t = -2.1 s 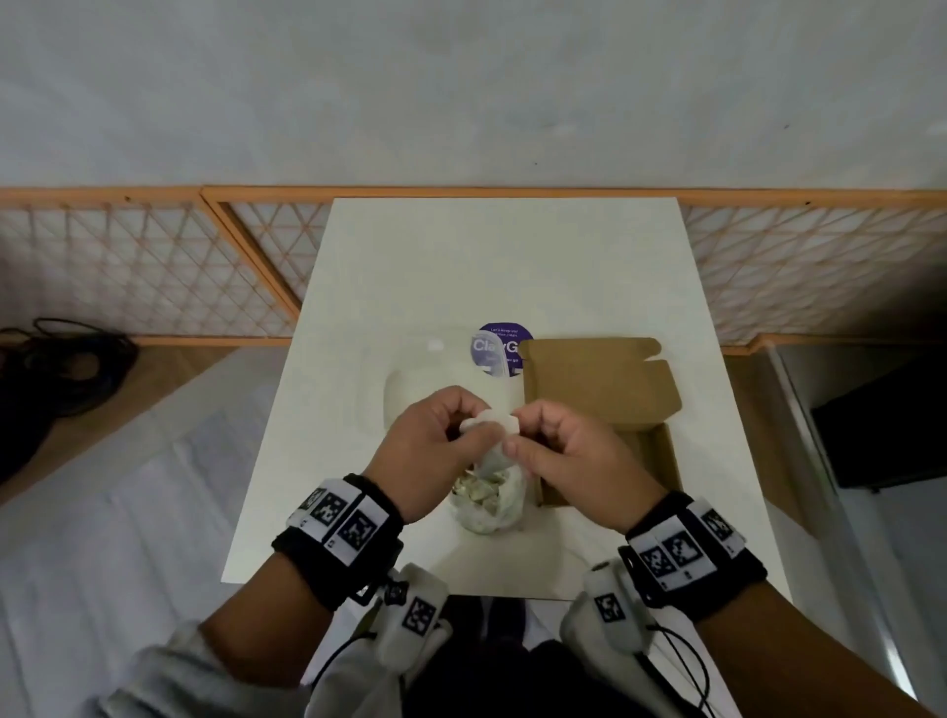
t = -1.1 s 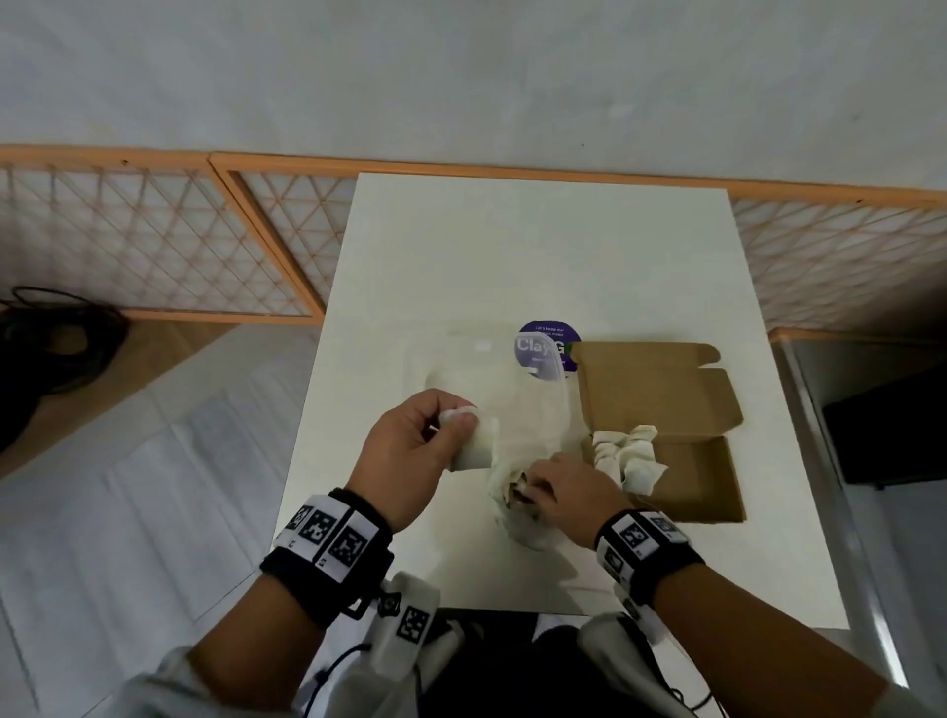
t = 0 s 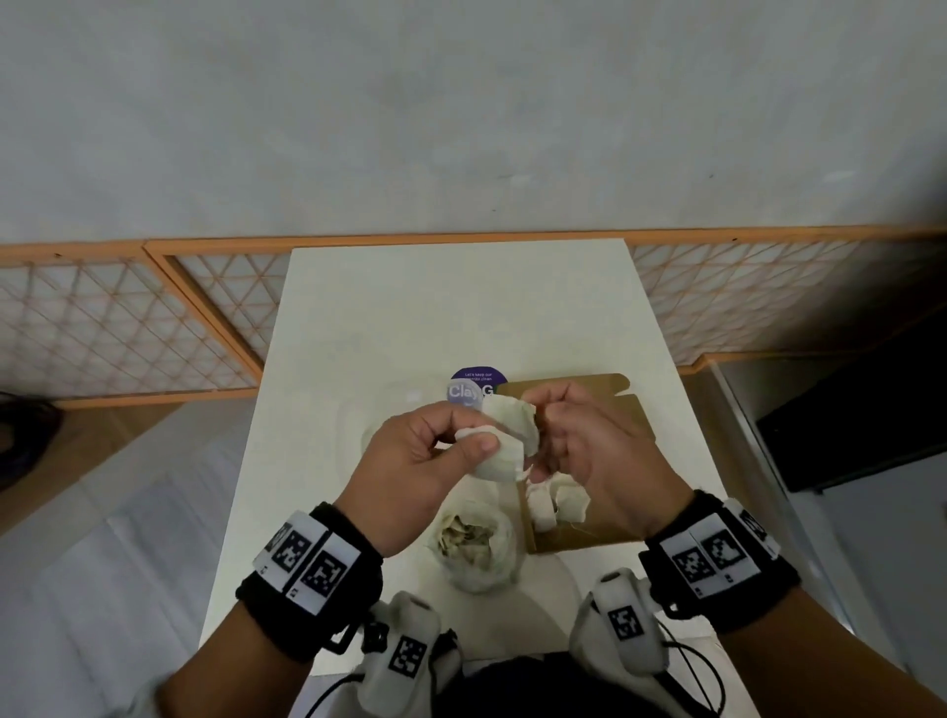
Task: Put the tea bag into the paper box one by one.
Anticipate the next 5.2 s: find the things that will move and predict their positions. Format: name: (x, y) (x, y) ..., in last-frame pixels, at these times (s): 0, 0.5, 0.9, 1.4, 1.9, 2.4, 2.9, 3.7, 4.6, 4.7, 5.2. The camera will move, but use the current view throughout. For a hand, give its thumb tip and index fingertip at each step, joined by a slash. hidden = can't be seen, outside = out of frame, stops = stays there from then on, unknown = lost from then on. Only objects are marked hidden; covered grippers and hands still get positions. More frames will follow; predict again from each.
white tea bag: (496, 454) (526, 401) (564, 401) (576, 389) (607, 397) (621, 334) (582, 417) (609, 421) (579, 503) (565, 518) (555, 519)
white tea bag: (512, 419) (547, 370) (575, 367) (600, 354) (639, 375) (641, 419) (658, 344) (621, 405) (589, 498) (576, 495) hidden
left hand: (488, 437)/(497, 439) (517, 387)/(519, 382) (550, 386)/(563, 390) (566, 379)/(569, 385) (600, 390)/(598, 396) (609, 319)/(609, 324) (579, 407)/(578, 409) (611, 393)/(610, 389) (564, 480)/(560, 487) (561, 494)/(558, 499) (556, 497)/(550, 489)
right hand: (546, 408)/(524, 412) (564, 385)/(575, 395) (590, 390)/(569, 347) (623, 348)/(615, 357) (653, 366)/(653, 374) (663, 398)/(651, 393) (678, 332)/(684, 329) (636, 400)/(636, 392) (619, 512)/(615, 508) (625, 527)/(618, 523) (623, 557)/(617, 562)

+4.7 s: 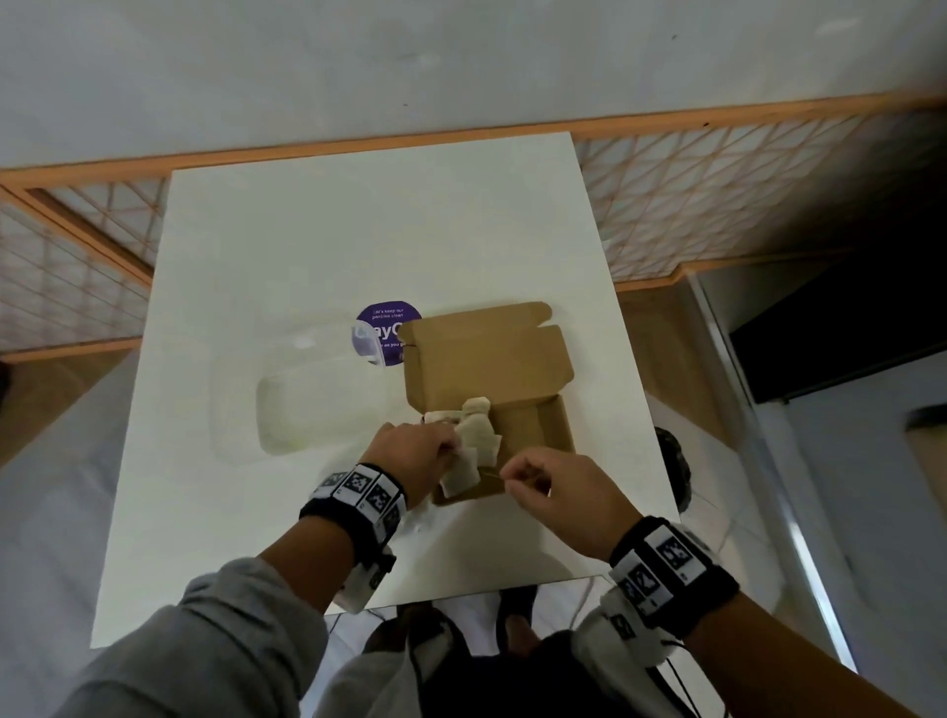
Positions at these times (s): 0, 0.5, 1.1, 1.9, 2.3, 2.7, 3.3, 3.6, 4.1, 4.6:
white tea bag: hidden hidden hidden hidden hidden hidden (369, 476) (341, 485) (286, 461) (268, 442)
small plastic bag of tea bags: (345, 512) (345, 512) (340, 512) (363, 510) (375, 528) (390, 534) (394, 520) stops
left hand: (455, 443)/(456, 447) (455, 445)/(453, 435) (337, 487)/(311, 492) (345, 503)/(333, 508) (389, 513)/(366, 490) (406, 498)/(403, 490) (383, 496)/(378, 460) (396, 478)/(401, 445) (302, 484)/(308, 444) (270, 439)/(279, 456)
right hand: (508, 481)/(503, 477) (505, 512)/(500, 518) (363, 488)/(357, 484) (379, 481)/(384, 487) (393, 473)/(400, 473) (377, 474)/(384, 481) (365, 447)/(370, 457) (328, 455)/(336, 464) (363, 313)/(370, 324) (351, 300)/(362, 309)

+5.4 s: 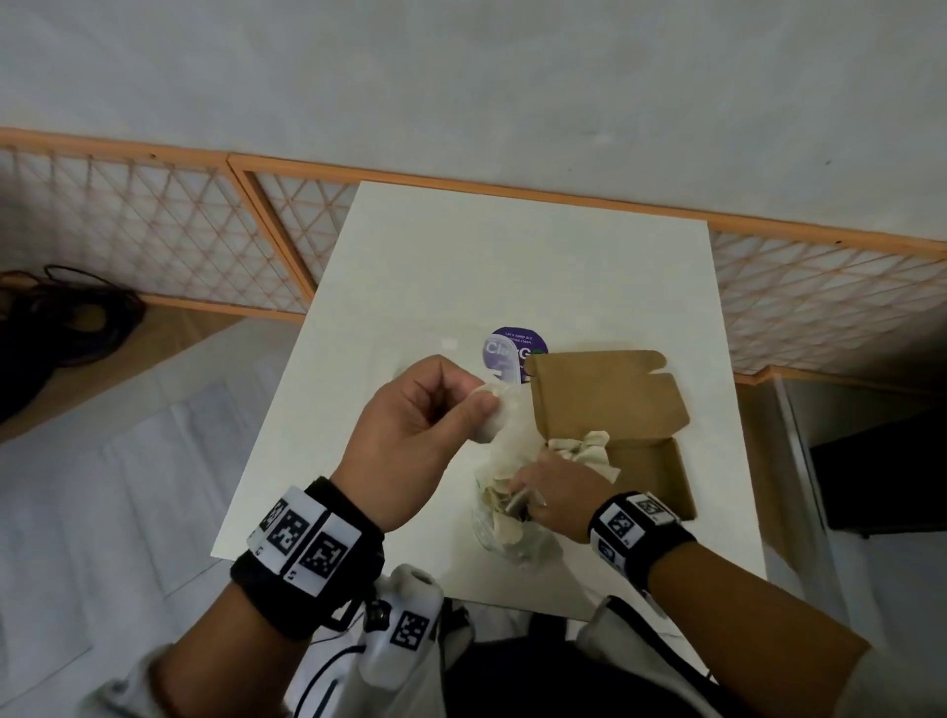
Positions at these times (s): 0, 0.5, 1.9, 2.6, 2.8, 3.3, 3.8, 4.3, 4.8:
white tea bag: (490, 413) (481, 420) (635, 402) (633, 396) (648, 410) (644, 393) (642, 442) (580, 498) (519, 477)
white tea bag: (515, 500) (553, 433) (649, 379) hidden hidden hidden hidden hidden hidden
small plastic bag of tea bags: (511, 517) (511, 517) (511, 517) (511, 517) (511, 517) (511, 517) (511, 517) (529, 509) (520, 502)
left hand: (486, 400)/(478, 409) (477, 400)/(486, 409) (623, 383)/(623, 378) (620, 381)/(630, 340) (632, 399)/(657, 364) (625, 391)/(643, 372) (581, 426)/(591, 413) (515, 503)/(513, 502) (512, 506)/(512, 500)
right hand: (528, 500)/(518, 491) (553, 439)/(566, 448) (679, 366)/(685, 324) (699, 351)/(691, 330) (664, 354)/(660, 340) (634, 417)/(625, 382) (630, 445)/(622, 453) (576, 504)/(595, 521) (587, 527)/(587, 521)

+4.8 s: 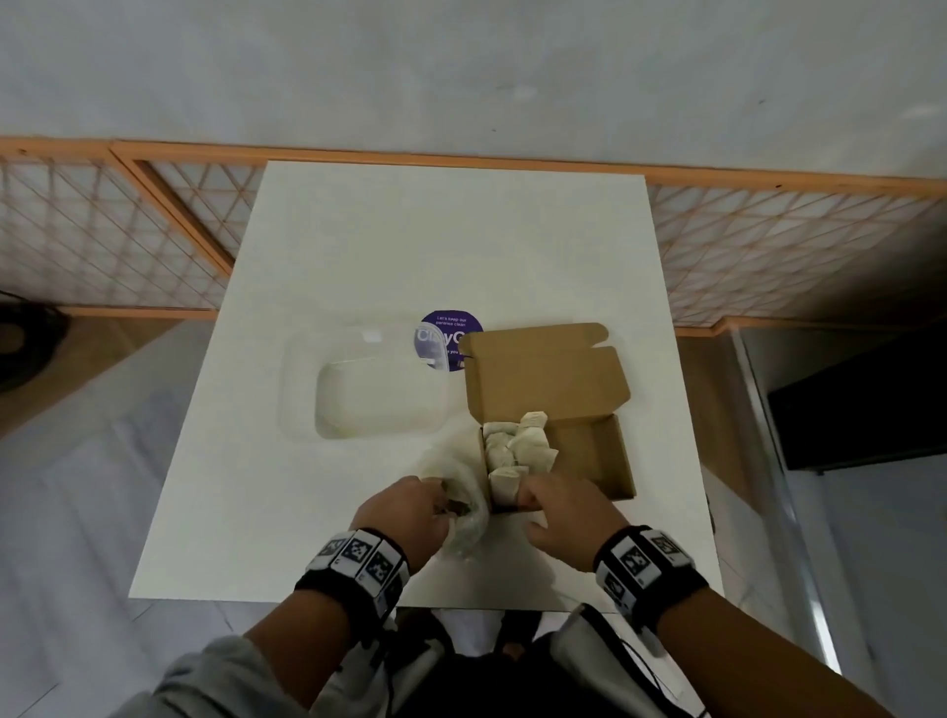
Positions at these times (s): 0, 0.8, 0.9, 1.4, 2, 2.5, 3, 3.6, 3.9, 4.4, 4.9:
white tea bag: hidden hidden hidden hidden (400, 443) (413, 426) (395, 425) (406, 428) (403, 430) (383, 415) (337, 424)
brown cardboard box: (549, 416) (509, 412) stops
small plastic bag of tea bags: (456, 500) (395, 494) (394, 493) (398, 508) (383, 513) stops
left hand: (444, 508)/(447, 499) (390, 508)/(397, 488) (393, 509)/(405, 485) (393, 484)/(394, 493) (353, 427)/(362, 434) (338, 400)/(315, 353) (386, 449)/(382, 425) (376, 432)/(395, 411) (369, 429)/(384, 425) (358, 397)/(362, 396) (305, 396)/(309, 402)
right hand: (526, 518)/(526, 511) (462, 489)/(452, 493) (462, 490)/(450, 495) (469, 480)/(467, 480) (414, 438)/(415, 442) (418, 432)/(412, 394) (401, 427)/(402, 377) (399, 441)/(395, 398) (392, 456)/(390, 400) (404, 436)/(399, 421) (392, 460)/(389, 456)

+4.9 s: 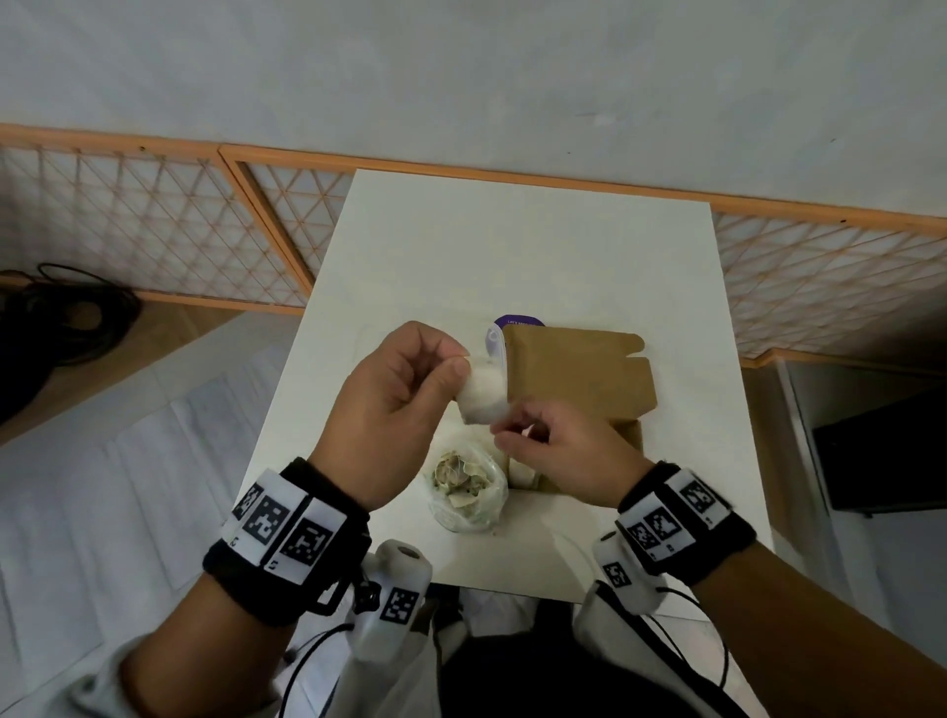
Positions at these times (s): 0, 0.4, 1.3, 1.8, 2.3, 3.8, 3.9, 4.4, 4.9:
white tea bag: (481, 389) (415, 444) (412, 461) (481, 441) (521, 420) (479, 358) (471, 363) (461, 380) (446, 378)
white tea bag: hidden hidden (459, 463) (502, 398) (529, 385) hidden hidden hidden hidden
left hand: (456, 362)/(459, 368) (395, 424)/(399, 429) (400, 445)/(407, 449) (485, 422)/(485, 428) (506, 406)/(503, 417) (463, 335)/(485, 328) (455, 338)/(476, 338) (446, 355)/(462, 356) (431, 358)/(438, 370)
right hand: (499, 435)/(494, 432) (463, 516)/(449, 483) (470, 460)/(478, 467) (500, 403)/(500, 421) (571, 365)/(556, 372) (479, 433)/(470, 437) (466, 463)/(456, 466) (471, 467)/(474, 461) (493, 431)/(498, 432)

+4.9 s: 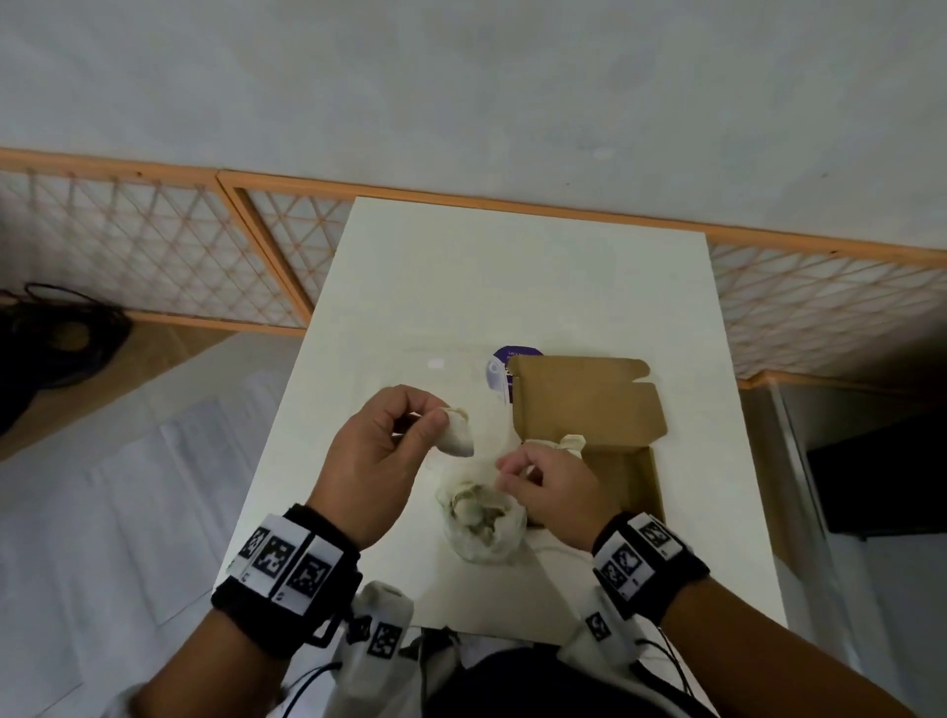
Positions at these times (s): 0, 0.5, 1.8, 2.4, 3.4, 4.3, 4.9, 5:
white tea bag: (454, 432) (467, 459) (641, 454) (610, 418) (637, 465) (570, 477) stops
white tea bag: (469, 511) (564, 469) (666, 398) (624, 398) hidden hidden hidden hidden
small plastic bag of tea bags: (481, 517) (481, 517) (481, 517) (481, 517) (481, 517) (478, 516) (470, 505) (465, 503)
left hand: (439, 413)/(446, 424) (457, 423)/(464, 434) (642, 425)/(644, 439) (602, 392)/(614, 399) (561, 448)/(569, 443) (485, 522)/(482, 520) (484, 530)/(485, 531) (485, 534)/(484, 529)
right hand: (498, 477)/(503, 478) (558, 425)/(553, 433) (726, 349)/(710, 309) (633, 385)/(619, 405) (640, 469)/(654, 487) (575, 476)/(584, 467) (483, 498)/(479, 485) (485, 497)/(488, 494)

